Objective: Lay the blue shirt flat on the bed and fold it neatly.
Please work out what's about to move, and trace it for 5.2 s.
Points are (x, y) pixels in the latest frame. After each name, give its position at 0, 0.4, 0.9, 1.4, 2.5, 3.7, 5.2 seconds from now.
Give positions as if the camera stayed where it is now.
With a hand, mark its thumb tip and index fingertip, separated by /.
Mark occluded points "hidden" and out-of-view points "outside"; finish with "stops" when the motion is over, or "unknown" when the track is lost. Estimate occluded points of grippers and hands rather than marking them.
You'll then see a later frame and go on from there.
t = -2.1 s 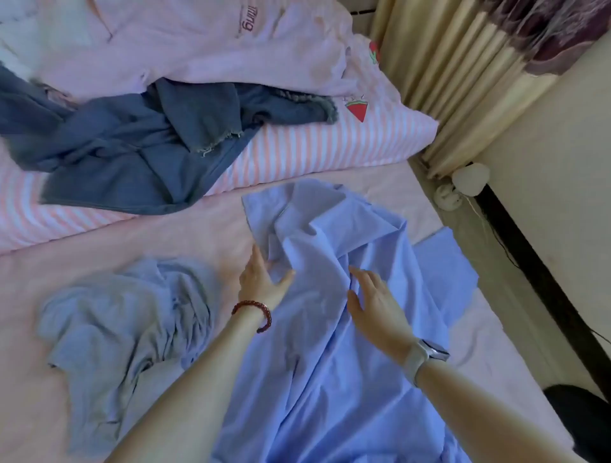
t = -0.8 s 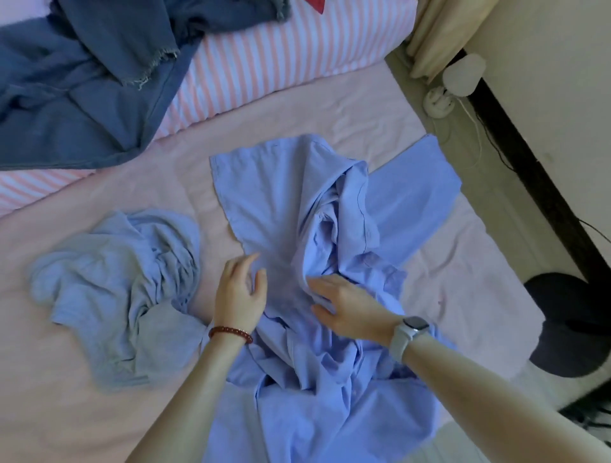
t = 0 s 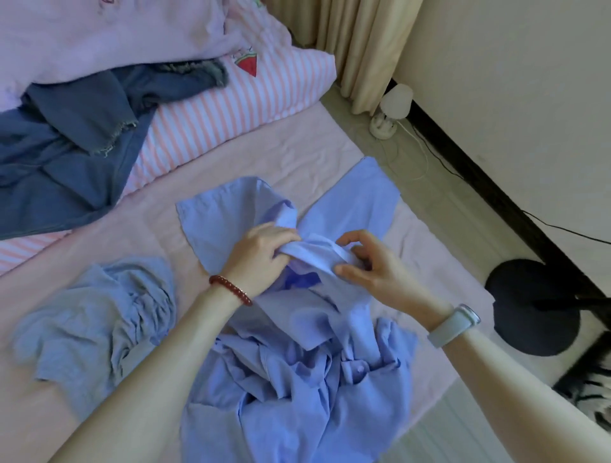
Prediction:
light blue button-up shirt: (301, 320) (286, 346) (283, 390) outside hidden hidden outside
left hand: (285, 249)/(298, 244) (219, 298)/(210, 242) (241, 259)/(236, 275) unknown
right hand: (330, 265)/(334, 247) (322, 273)/(316, 272) (295, 332)/(289, 318) outside unknown

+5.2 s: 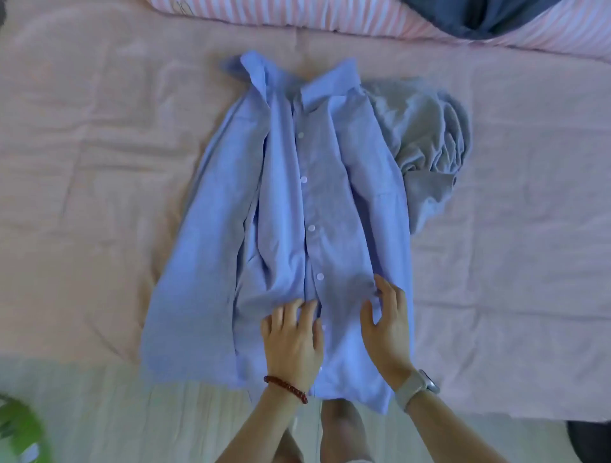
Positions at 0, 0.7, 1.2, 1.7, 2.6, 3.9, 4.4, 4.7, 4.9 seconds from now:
light blue button-up shirt: (291, 234) (293, 253) (302, 269) (351, 223) (454, 193) (350, 243) (331, 244) (324, 242) (322, 246)
left hand: (318, 318)/(317, 306) (321, 309)/(312, 297) (320, 307)/(315, 307) (505, 221)/(505, 178) (540, 169)/(524, 172) (381, 284)/(390, 296) (323, 300)/(320, 304) (310, 330)/(299, 349) (308, 339)/(291, 349)
right hand: (365, 302)/(373, 278) (380, 381)/(387, 355) (461, 345)/(473, 369) outside outside (407, 358)/(407, 364) (363, 405)/(357, 368) (402, 382)/(406, 367) (395, 361)/(396, 356)

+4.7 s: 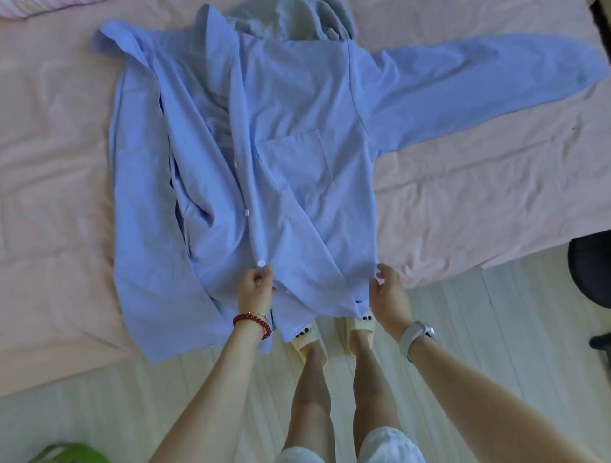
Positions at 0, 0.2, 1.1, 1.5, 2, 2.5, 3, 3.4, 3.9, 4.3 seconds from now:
light blue button-up shirt: (250, 177) (252, 182) (263, 191) (265, 195) (249, 190) (239, 183) (203, 177) (250, 183) (252, 185) (253, 189)
left hand: (271, 261)/(264, 279) (268, 267)/(258, 283) (268, 314)/(264, 319) (288, 338)/(275, 324) (218, 317)/(198, 306) (146, 291)/(144, 295) (147, 298)/(158, 296) (202, 277)/(197, 290) (170, 290)/(174, 294) (178, 312)/(165, 307)
right hand: (373, 278)/(376, 265) (363, 263)/(366, 261) (401, 299)/(411, 304) (418, 313)/(419, 293) (316, 285)/(307, 261) (185, 276)/(188, 280) (241, 243)/(226, 257) (343, 266)/(355, 249) (339, 272)/(343, 284) (328, 298)/(330, 280)

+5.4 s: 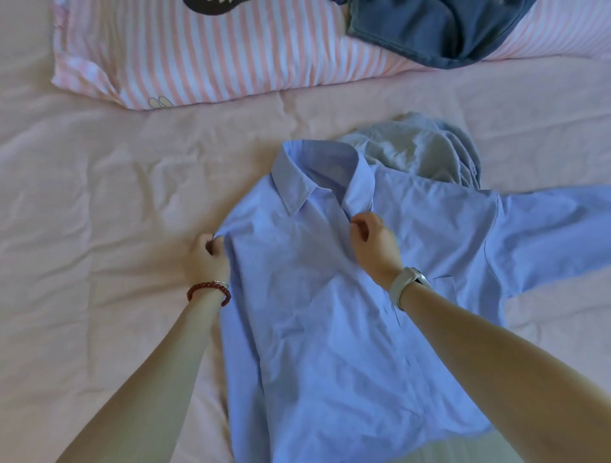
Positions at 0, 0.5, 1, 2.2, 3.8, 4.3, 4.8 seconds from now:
light blue button-up shirt: (363, 310) (366, 293) (364, 286) (361, 290) (323, 367) (298, 405) (313, 417)
left hand: (216, 237)/(220, 241) (322, 190)/(316, 182) (312, 169)/(311, 174) (227, 343)/(222, 336) outside outside outside
right hand: (357, 224)/(352, 223) (344, 184)/(340, 185) (341, 158)/(339, 167) (313, 299)/(302, 276) (197, 456)/(205, 450) outside outside

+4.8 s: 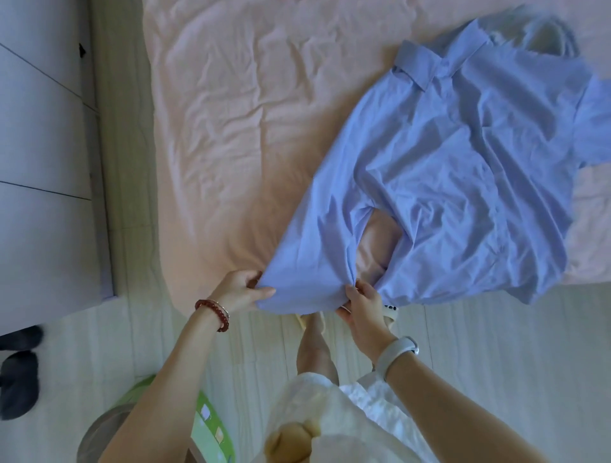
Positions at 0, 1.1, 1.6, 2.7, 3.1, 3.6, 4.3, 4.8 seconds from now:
light blue button-up shirt: (468, 172) (464, 167) (469, 173) (444, 190) (441, 186) (426, 185) (431, 178) (426, 179)
left hand: (272, 289)/(270, 287) (220, 295)/(196, 304) (280, 236)/(295, 241) (450, 162)/(436, 136) (435, 133)/(422, 121) (406, 215)/(407, 226) (369, 173)/(375, 180) (429, 189)/(427, 164)
right hand: (345, 290)/(338, 286) (325, 292)/(319, 282) (298, 267)/(295, 261) outside outside (500, 242)/(488, 218) (462, 186)/(453, 166) (529, 152)/(532, 134)

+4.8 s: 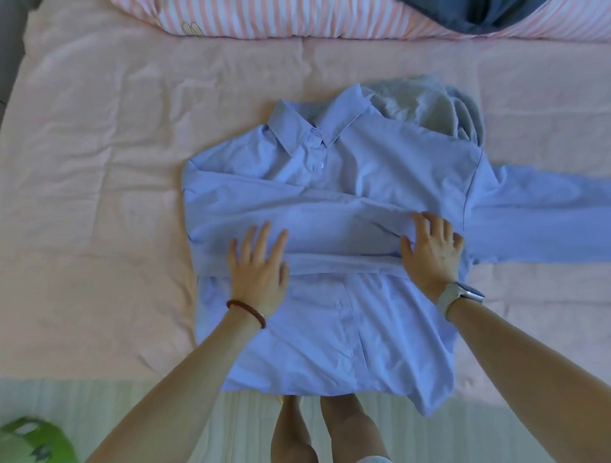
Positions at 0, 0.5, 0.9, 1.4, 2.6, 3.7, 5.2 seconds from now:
light blue button-up shirt: (329, 243) (322, 250) (311, 236) (311, 236) (328, 258) (322, 266) (320, 301)
left hand: (280, 268)/(280, 237) (352, 288)/(355, 257) (422, 260)/(426, 225) (592, 249)/(595, 216) (236, 174)/(260, 190) (277, 218)/(266, 216) (281, 371)/(281, 353)
right hand: (407, 240)/(414, 218) (467, 184)/(466, 183) (514, 270)/(522, 245) outside (275, 263)/(261, 233) (414, 185)/(414, 172) (403, 360)/(401, 345)

